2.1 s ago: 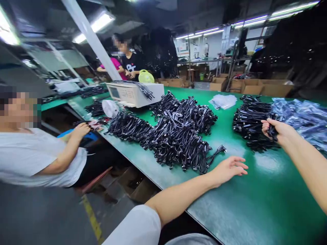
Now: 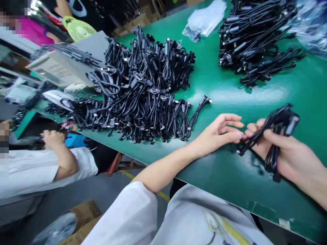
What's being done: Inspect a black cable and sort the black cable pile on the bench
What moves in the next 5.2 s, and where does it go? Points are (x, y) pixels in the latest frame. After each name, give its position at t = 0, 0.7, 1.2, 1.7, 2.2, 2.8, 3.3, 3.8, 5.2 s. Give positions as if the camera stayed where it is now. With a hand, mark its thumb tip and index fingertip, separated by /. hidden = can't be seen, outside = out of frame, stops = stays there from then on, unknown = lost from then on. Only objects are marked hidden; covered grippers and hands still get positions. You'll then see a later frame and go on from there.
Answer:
small handful of bundled black cables: (273, 133) (287, 126) (284, 125) (288, 126) (285, 127) (294, 127) hidden hidden hidden
left hand: (245, 139)/(242, 124) (255, 152)/(242, 137) (255, 153)/(242, 137) (254, 146)/(242, 137) (257, 155)/(244, 146) (254, 158)/(250, 149) (255, 165)/(255, 151) (256, 163)/(255, 153) (139, 57)/(146, 68)
right hand: (262, 130)/(258, 127) (275, 122)/(276, 116) (276, 121)/(273, 117) (280, 120)/(272, 116) (276, 123)/(268, 117) (286, 123)/(276, 117) outside (257, 59)/(272, 10) (180, 67)/(182, 73)

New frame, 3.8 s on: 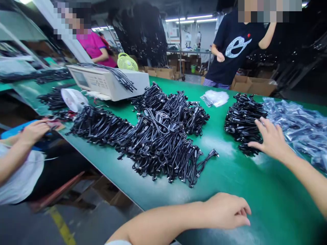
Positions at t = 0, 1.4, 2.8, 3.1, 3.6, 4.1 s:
large bunch of black cables: (190, 117) (190, 112) (196, 116) (198, 120) stops
left hand: (254, 230)/(252, 218) (175, 107)/(172, 110) (183, 108)/(181, 110) (186, 110)/(184, 113) (191, 111)/(190, 120) (190, 110)/(189, 117)
right hand: (250, 139)/(257, 120) (198, 121)/(197, 124) (207, 120)/(202, 120) (208, 122)/(203, 122) (213, 123)/(207, 124) (211, 121)/(204, 122)

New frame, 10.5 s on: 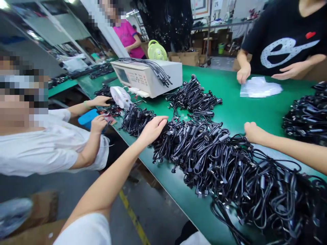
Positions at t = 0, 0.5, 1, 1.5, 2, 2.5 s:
bundled black cable: hidden hidden (262, 121) (283, 120) (249, 123) (247, 135)
small clump of black cables: (202, 118) (207, 117) (214, 126) (204, 101) (168, 85) (162, 103)
left hand: (166, 120)/(169, 118) (199, 128)/(207, 113) (204, 132)/(211, 125) (199, 109)/(202, 98) (169, 100)/(169, 94) (162, 119)/(161, 115)

